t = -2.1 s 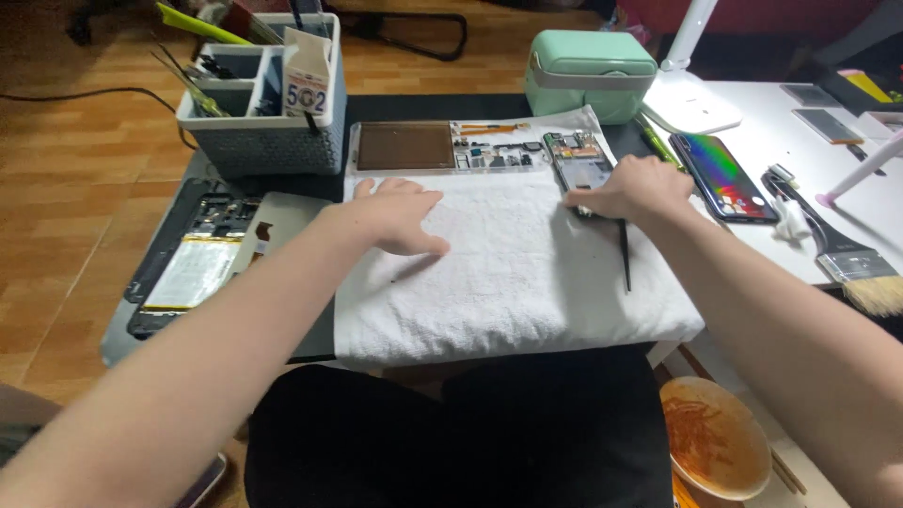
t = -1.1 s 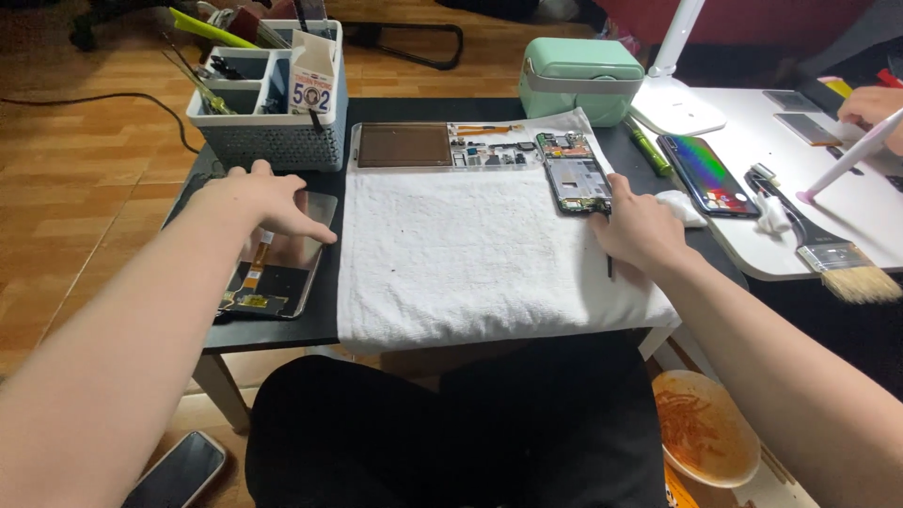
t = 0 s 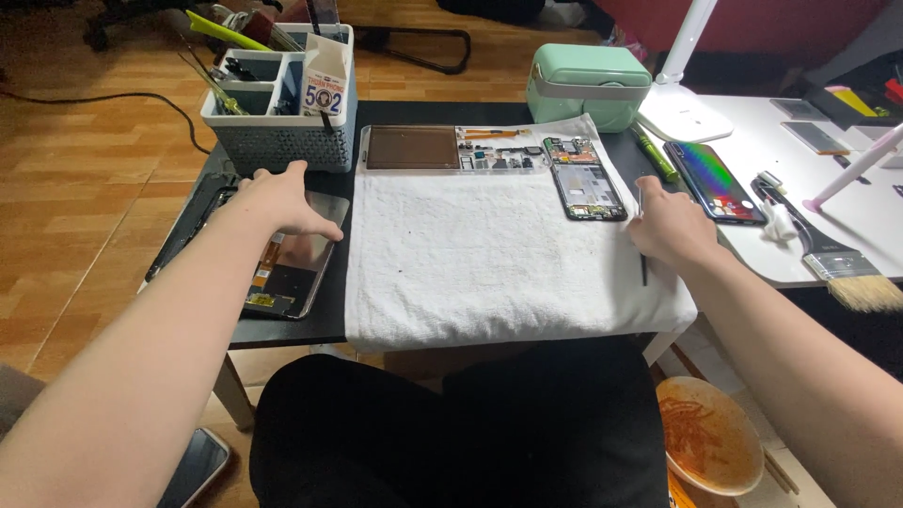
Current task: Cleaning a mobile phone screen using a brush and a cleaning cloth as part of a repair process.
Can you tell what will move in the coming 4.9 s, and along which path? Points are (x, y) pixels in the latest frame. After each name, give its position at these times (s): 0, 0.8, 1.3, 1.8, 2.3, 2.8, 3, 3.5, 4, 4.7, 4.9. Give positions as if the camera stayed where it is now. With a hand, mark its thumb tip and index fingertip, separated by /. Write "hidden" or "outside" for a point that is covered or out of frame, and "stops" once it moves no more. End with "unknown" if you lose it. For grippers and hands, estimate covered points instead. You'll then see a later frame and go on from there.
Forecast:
phone screen panel with flex cable: (296, 258) (296, 258) (296, 258) (300, 261) (305, 259) (307, 255) (308, 252) (294, 246) (484, 232) (497, 226) (495, 228)
wide paintbrush with black handle: (827, 251) (827, 251) (827, 251) (827, 251) (827, 251) (827, 251) (827, 251) (827, 251) (827, 251) (810, 217) (813, 227)
left hand: (359, 239)/(300, 166) (359, 233)/(297, 167) (353, 234)/(297, 167) (345, 235)/(301, 166) (337, 235)/(306, 170) (336, 235)/(315, 168) (337, 238)/(317, 173) (308, 200)/(301, 175) (530, 201)/(528, 198) (493, 249)/(470, 181) (488, 268)/(473, 190)
right hand: (638, 220)/(643, 185) (578, 203)/(622, 179) (559, 206)/(591, 180) (563, 214)/(591, 182) (568, 222)/(584, 183) (572, 225)/(584, 185) (575, 228)/(582, 188) (573, 231)/(575, 204) (687, 214)/(698, 197) (821, 212)/(818, 219) (797, 231)/(817, 222)

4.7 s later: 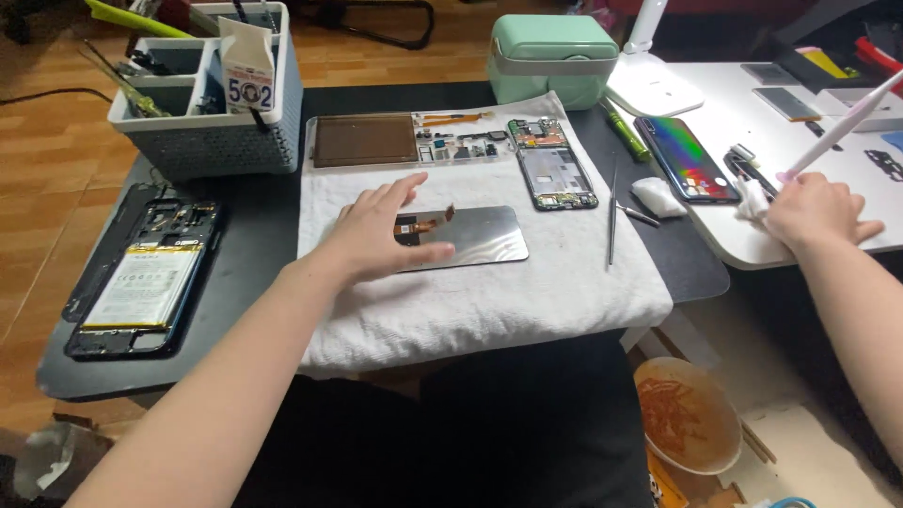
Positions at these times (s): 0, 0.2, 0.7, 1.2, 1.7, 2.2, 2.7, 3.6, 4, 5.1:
phone screen panel with flex cable: (449, 236) (448, 236) (447, 238) (436, 242) (424, 243) (440, 244) stops
wide paintbrush with black handle: (785, 190) (788, 200) (843, 179) (402, 172) (383, 191) (367, 188) (368, 200) (410, 201) stops
left hand: (453, 252)/(427, 175) (452, 272)/(432, 186) (438, 269)/(419, 180) (399, 274)/(361, 178) (395, 275)/(361, 181) (339, 220)/(337, 162) (325, 227)/(343, 176) (346, 221)/(374, 189) (334, 231)/(373, 196) (341, 253)/(342, 231)
right hand: (795, 183)/(792, 190) (771, 204)/(791, 193) (835, 178)/(854, 160) (489, 47)/(455, 109) (465, 80)/(452, 143) (448, 78)/(423, 138) (425, 100)/(411, 144) (453, 89)/(449, 161) (453, 93)/(454, 164) (451, 95)/(458, 152)

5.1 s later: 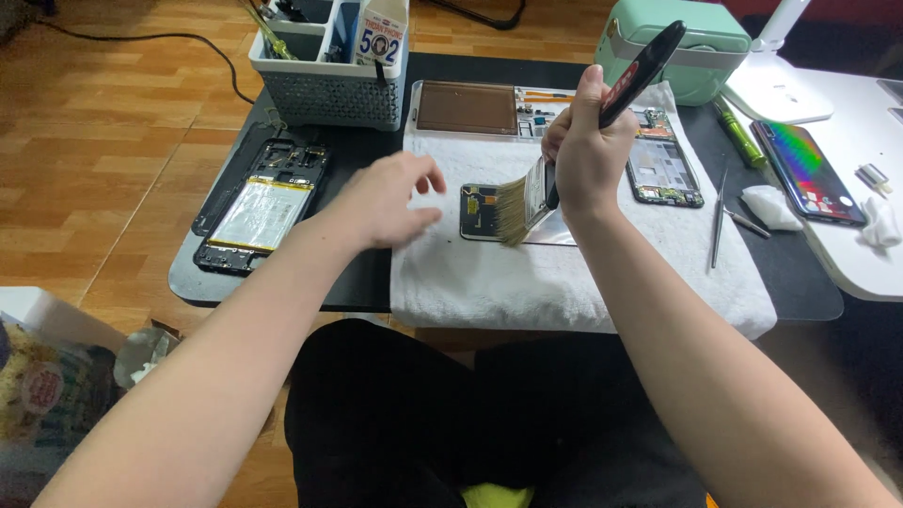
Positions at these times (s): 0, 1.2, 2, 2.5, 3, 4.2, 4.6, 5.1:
wide paintbrush with black handle: (559, 172) (563, 174) (564, 169) (560, 168) (536, 165) (559, 165) (565, 165) (574, 164)
left hand: (439, 217)/(442, 196) (422, 189)/(432, 207) (438, 200)/(417, 180) (405, 196)/(460, 162) (450, 208)/(446, 165) (463, 207)/(455, 166) (473, 213)/(461, 168) (471, 215)/(462, 176)
right hand: (593, 69)/(583, 130) (592, 73)/(584, 132) (592, 71)/(587, 130) (588, 66)/(581, 125) (557, 63)/(538, 112) (591, 73)/(567, 121) (598, 72)/(572, 135) (604, 68)/(575, 140)

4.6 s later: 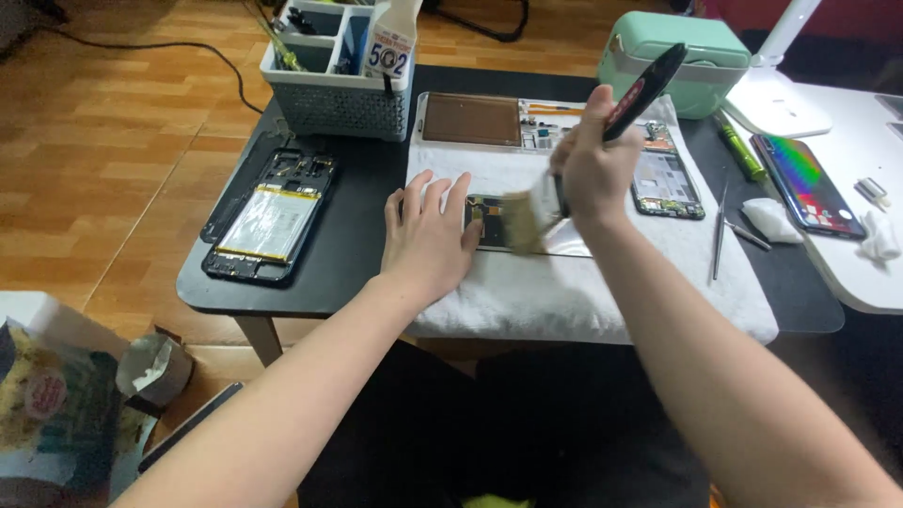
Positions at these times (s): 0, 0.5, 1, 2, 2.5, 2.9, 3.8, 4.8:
phone screen panel with flex cable: (546, 230) (545, 229) (551, 229) (547, 228) (551, 228) (549, 227) (540, 166) (590, 234)
wide paintbrush with black handle: (569, 178) (578, 176) (596, 172) (625, 172) (664, 161) (703, 175) (814, 175) (810, 236)
left hand: (478, 224)/(466, 179) (476, 226)/(467, 187) (483, 215)/(496, 160) (486, 210)/(502, 166) (484, 211)/(505, 178) (500, 202)/(507, 182) (500, 108)/(492, 95) (529, 183)/(529, 184)
right hand: (601, 88)/(576, 148) (607, 84)/(579, 153) (629, 78)/(597, 142) (657, 80)/(627, 150) (695, 64)/(664, 132) (743, 73)/(704, 161) outside/(866, 150) (857, 204)/(797, 174)

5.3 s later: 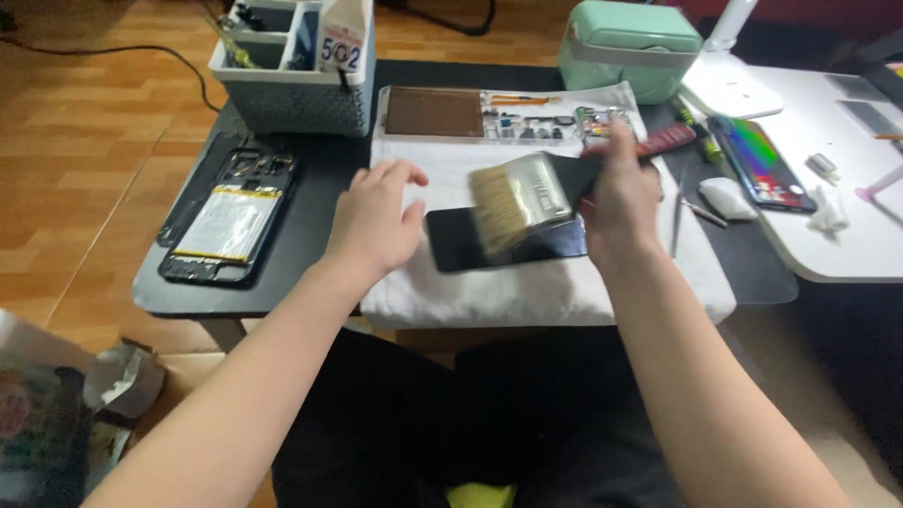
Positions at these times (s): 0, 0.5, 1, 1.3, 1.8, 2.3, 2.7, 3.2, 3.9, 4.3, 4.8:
wide paintbrush with black handle: (567, 181) (522, 186) (513, 178) (557, 170) (562, 164) (550, 148) (600, 162) (632, 162) (877, 174) (839, 161) (823, 170)
left hand: (417, 208)/(422, 187) (431, 243)/(414, 196) (427, 239)/(414, 178) (425, 241)/(410, 178) (424, 240)/(413, 178) (426, 240)/(411, 178) (427, 240)/(416, 181) (425, 238)/(416, 179) (517, 198)/(508, 166) (538, 196)/(514, 167) (535, 197)/(514, 170)
right hand: (607, 116)/(586, 155) (537, 112)/(526, 156) (546, 96)/(530, 143) (559, 91)/(563, 146) (575, 89)/(565, 131) (554, 64)/(565, 114) (584, 98)/(598, 143) (652, 91)/(658, 128) (891, 159)/(881, 152) (876, 212)/(818, 159) (853, 225)/(807, 162)

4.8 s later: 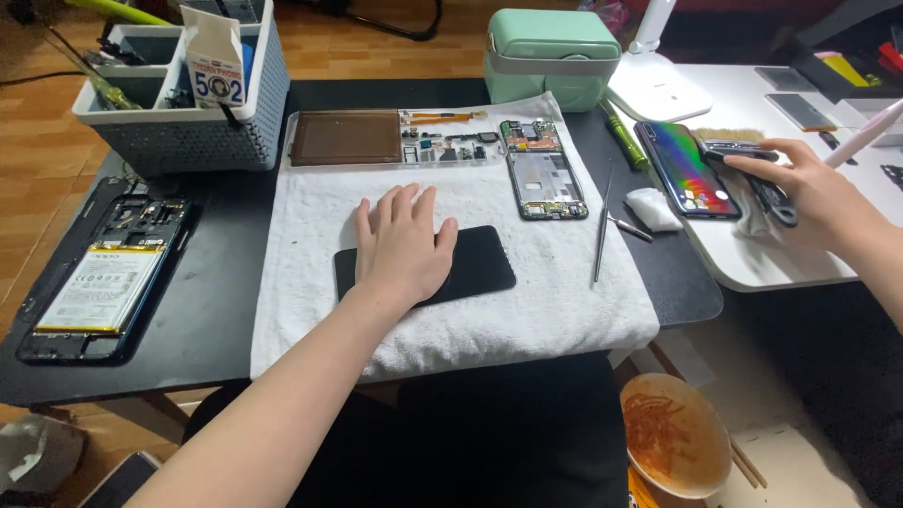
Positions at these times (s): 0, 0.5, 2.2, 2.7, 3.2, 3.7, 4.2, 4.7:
phone screen panel with flex cable: (437, 265) (444, 263) (351, 306) (336, 307) stops
wide paintbrush with black handle: (748, 167) (730, 158) stops
small crumpled white wipe: (753, 220) (762, 225) (271, 280) (481, 171) (739, 178) (726, 252) stops
folded white cleaning cloth: (652, 210) (652, 210) (652, 210) (652, 210) (652, 210) (653, 191) (369, 228) (345, 238)
left hand: (451, 220)/(432, 191) (456, 217)/(434, 188) (306, 287)/(309, 229) (334, 292)/(314, 230) (314, 258)/(317, 235) (323, 250)/(329, 232) (391, 221)/(389, 204) (367, 226)/(371, 215)
right hand: (780, 220)/(732, 160) (743, 208)/(779, 200) (344, 253)/(335, 245) (570, 162)/(567, 147) (721, 163)/(724, 181) (658, 186)/(675, 189) (397, 204)/(392, 209) (364, 231)/(370, 221)

